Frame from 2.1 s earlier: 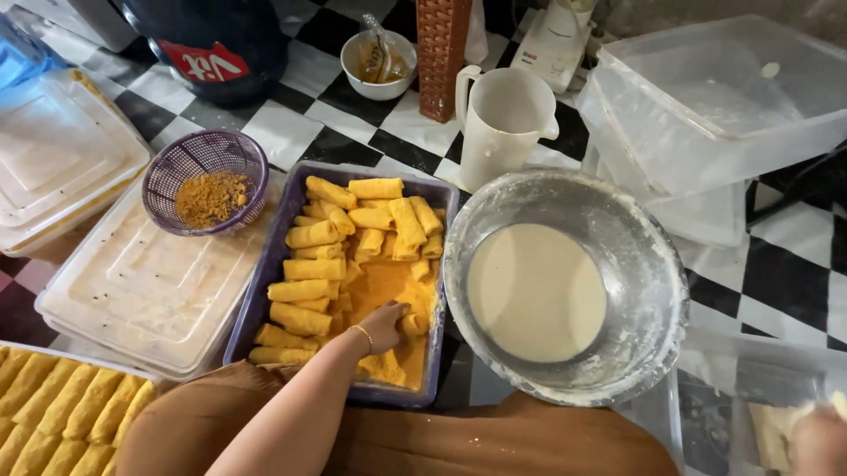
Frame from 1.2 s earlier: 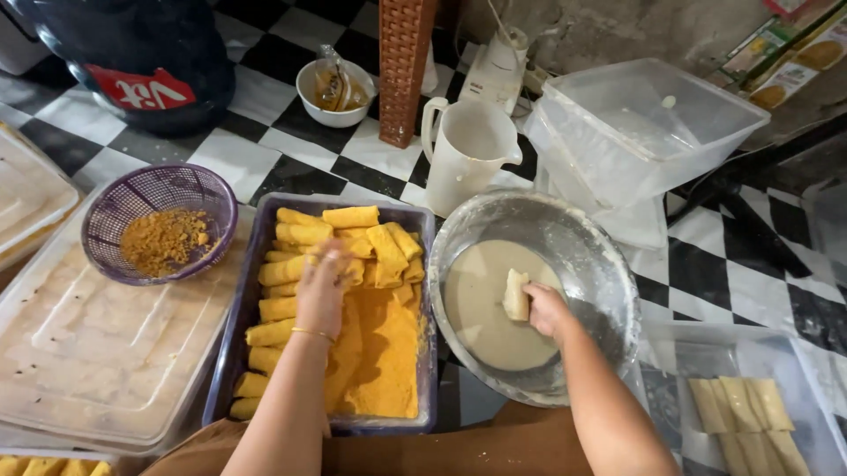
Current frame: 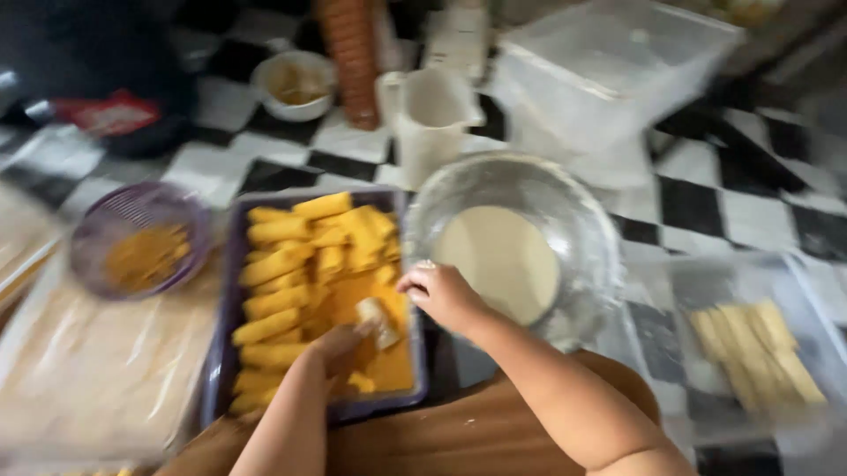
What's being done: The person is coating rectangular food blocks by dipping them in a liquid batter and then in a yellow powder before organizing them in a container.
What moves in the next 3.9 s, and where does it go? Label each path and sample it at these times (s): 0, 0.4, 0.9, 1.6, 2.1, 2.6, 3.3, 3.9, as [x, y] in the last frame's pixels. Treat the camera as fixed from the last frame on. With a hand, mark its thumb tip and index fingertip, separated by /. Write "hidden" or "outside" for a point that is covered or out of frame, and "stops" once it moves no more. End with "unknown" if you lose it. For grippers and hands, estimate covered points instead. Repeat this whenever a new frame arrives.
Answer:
rolled pastry block: [376, 321] [354, 312] [370, 316] [378, 298] [267, 247] [272, 232] stops
rolled pastry block: hidden hidden hidden [662, 234] [515, 254] [489, 241] [385, 342] [348, 301]
left hand: [371, 321]/[366, 332] [364, 317]/[342, 320] [355, 295]/[364, 298] [380, 313]/[371, 294] [254, 242]/[250, 243] [389, 314]/[371, 288] [361, 294]/[366, 336] [359, 300]/[346, 299]
right hand: [409, 293]/[404, 295] [657, 287]/[655, 277] unknown

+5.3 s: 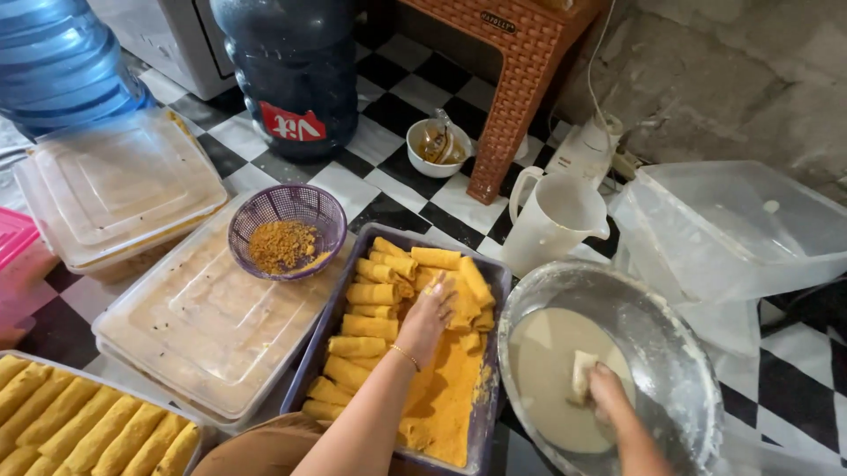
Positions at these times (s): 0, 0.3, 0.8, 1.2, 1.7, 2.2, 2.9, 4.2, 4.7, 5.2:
rolled pastry block: [582, 376] [605, 371] [462, 410] [426, 374] [447, 397] [459, 392] [443, 329] hidden hidden hidden
rolled pastry block: hidden hidden hidden hidden hidden [721, 424] [584, 372] [421, 360] [428, 378] [446, 365]
left hand: [439, 291]/[446, 275] [461, 411]/[462, 378] [452, 370]/[436, 385] [425, 382]/[406, 372] [455, 391]/[450, 386] [465, 409]/[451, 404] [456, 356]/[439, 336] [431, 381]/[405, 379] [432, 349]/[423, 351] [452, 388]/[437, 376]
right hand: [588, 371]/[581, 365] [602, 349]/[597, 346] [478, 394]/[474, 389] outside/[769, 466] outside [730, 427]/[722, 415] [588, 354]/[584, 352] [721, 441]/[719, 427] outside unknown

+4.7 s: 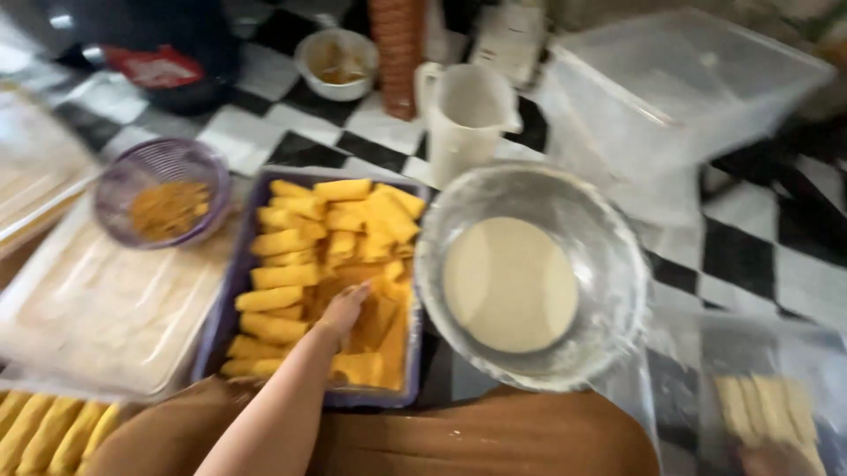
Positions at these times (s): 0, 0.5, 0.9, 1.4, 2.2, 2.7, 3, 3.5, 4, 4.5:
rolled pastry block: [371, 315] [399, 297] [389, 291] [380, 290] [382, 307] [378, 323] [381, 325] [380, 319] [381, 322] [377, 328]
rolled pastry block: hidden hidden [657, 282] [771, 436] [728, 347] [773, 378] [773, 378] [773, 378] hidden hidden
clear plastic tub of plain rolls: [761, 394] [761, 394] [761, 394] [761, 394] [761, 394] [746, 314] [744, 316] [755, 313] [769, 362] [718, 335]
left hand: [366, 287]/[363, 291] [399, 318]/[386, 310] [385, 293]/[379, 290] [393, 285]/[374, 278] [398, 321]/[383, 292] [401, 324]/[384, 318] [401, 326]/[384, 317] [401, 324]/[384, 313] [403, 322]/[383, 319] [400, 318]/[378, 310]

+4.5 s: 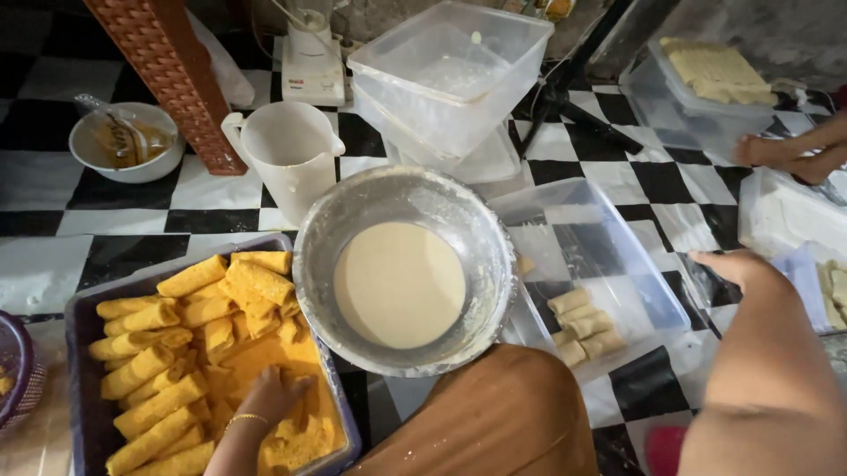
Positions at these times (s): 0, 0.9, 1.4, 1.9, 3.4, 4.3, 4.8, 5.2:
rolled pastry block: [294, 394] [308, 356] [302, 355] [219, 311] [249, 294] [233, 288] [190, 307] [202, 300]
left hand: [308, 377]/[282, 380] [307, 352]/[303, 346] [309, 376]/[287, 369] [191, 322]/[175, 312] [281, 393]/[284, 390] [249, 300]/[222, 300] [211, 330]/[209, 319] [264, 444]/[265, 436]
right hand: [693, 255]/[726, 270] [492, 207]/[492, 209] [427, 229]/[429, 220] [431, 233]/[432, 223] [429, 242]/[430, 231] [420, 247]/[421, 235] [422, 248]/[423, 236] [426, 258]/[424, 246]

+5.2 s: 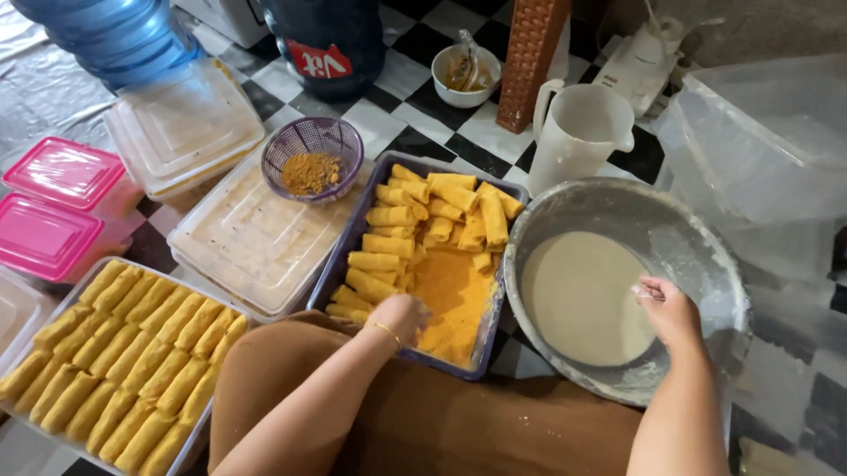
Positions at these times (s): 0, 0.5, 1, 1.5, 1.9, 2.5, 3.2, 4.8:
rolled pastry block: hidden hidden [769, 458] [818, 381] [637, 288] [598, 278] [456, 324] [458, 305]
left hand: [415, 333]/[418, 329] [420, 326]/[426, 310] [429, 332]/[426, 319] [439, 328]/[431, 321] [462, 331]/[461, 313] [471, 328]/[470, 303] [460, 297]/[460, 318] [451, 265]/[451, 275]
right hand: [639, 294]/[644, 284] [796, 335]/[807, 331] [797, 449]/[816, 472] [802, 386]/[803, 386] [643, 293]/[649, 281] [601, 260]/[589, 263] [509, 292]/[499, 287] [844, 334]/[841, 325]

